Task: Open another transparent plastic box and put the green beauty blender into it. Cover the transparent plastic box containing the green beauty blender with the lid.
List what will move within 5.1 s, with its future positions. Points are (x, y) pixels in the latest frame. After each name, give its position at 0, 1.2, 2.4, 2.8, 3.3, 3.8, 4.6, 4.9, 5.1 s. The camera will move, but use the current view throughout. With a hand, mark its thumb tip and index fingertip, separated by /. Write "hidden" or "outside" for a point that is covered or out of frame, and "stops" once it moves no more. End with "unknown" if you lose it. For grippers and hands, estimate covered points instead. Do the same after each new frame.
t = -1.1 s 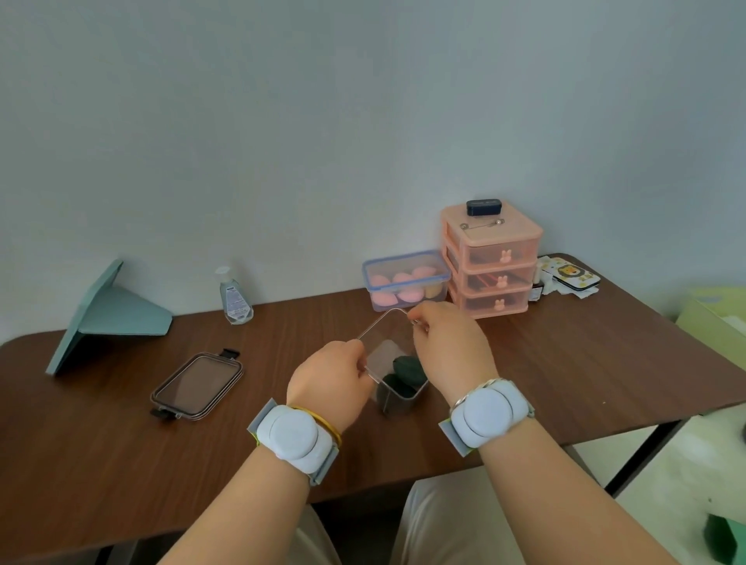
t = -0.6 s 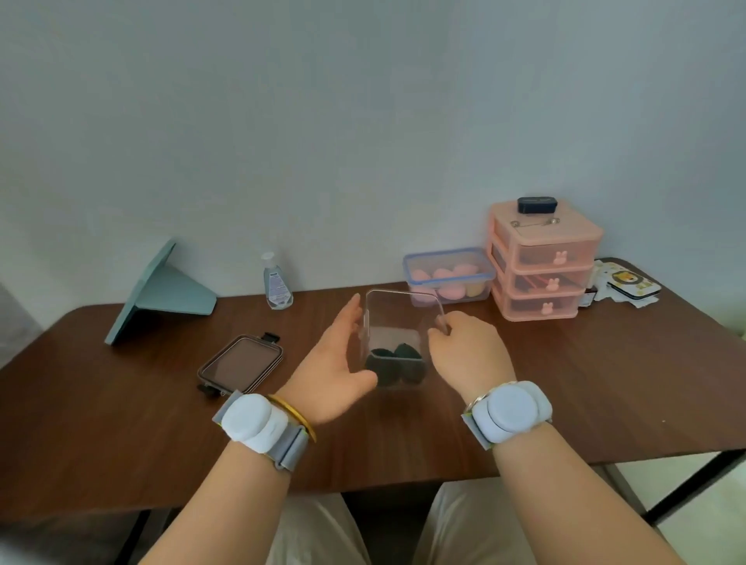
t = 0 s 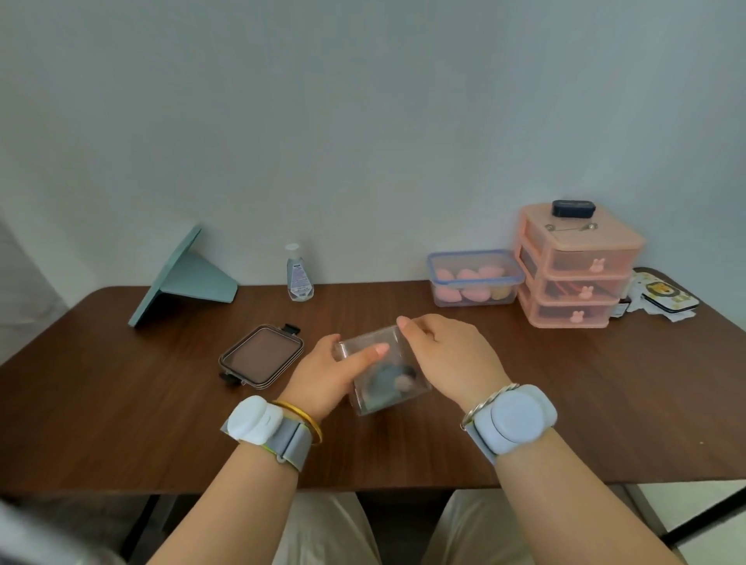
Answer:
clear plastic box with green beauty blenders: (382, 370) (365, 383) (386, 382) stops
clear lid with black clips: (262, 355) (262, 355) (270, 351) (290, 317) (357, 313) (385, 329) (382, 352) stops
left hand: (389, 346)/(353, 334) (382, 408)/(356, 319) (295, 362)/(272, 348) (295, 325)/(291, 325) (323, 270)/(336, 317) (341, 320)/(341, 317) (340, 342)/(338, 339) stops
right hand: (402, 312)/(404, 332) (407, 372)/(409, 350) (348, 307)/(348, 303) (356, 302)/(353, 295) (375, 286)/(374, 272) (420, 298)/(416, 323) (411, 324)/(414, 321) (411, 326)/(410, 315) (415, 322)/(410, 312)

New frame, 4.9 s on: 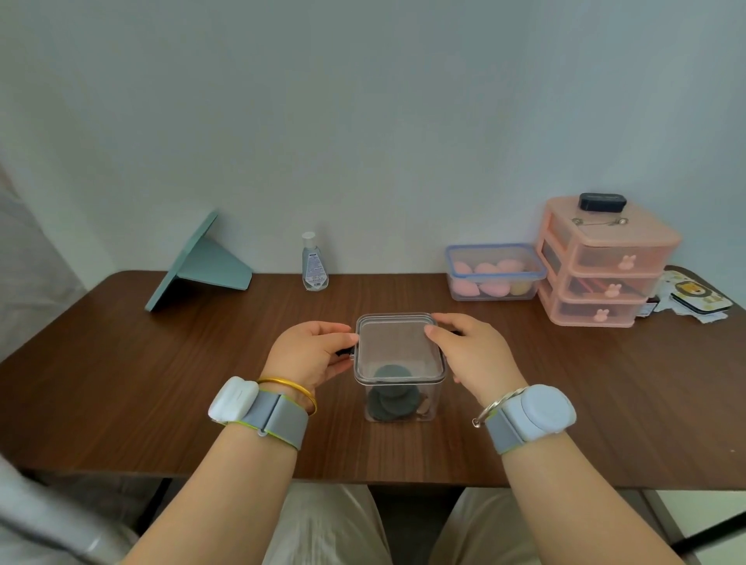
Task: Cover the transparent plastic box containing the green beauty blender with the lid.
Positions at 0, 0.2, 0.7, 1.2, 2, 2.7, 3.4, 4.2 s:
clear plastic box with green beauty blenders: (400, 376) (400, 376) (400, 376) (400, 376) (402, 377) (400, 344) (414, 285) (423, 279)
clear lid with black clips: (399, 347) (400, 346) (400, 345) (400, 346) (399, 348) (401, 310) (416, 249) (423, 244)
left hand: (355, 338)/(354, 329) (357, 338)/(353, 332) (357, 328)/(359, 331) (364, 341)/(358, 337) (355, 327)/(358, 317) (397, 333)/(404, 298) (416, 270)/(415, 251) (422, 263)/(417, 245)
right hand: (431, 319)/(429, 308) (434, 316)/(429, 305) (429, 317)/(441, 339) (440, 346)/(442, 337) (438, 352)/(441, 336) (401, 328)/(399, 306) (423, 283)/(419, 248) (462, 292)/(479, 253)

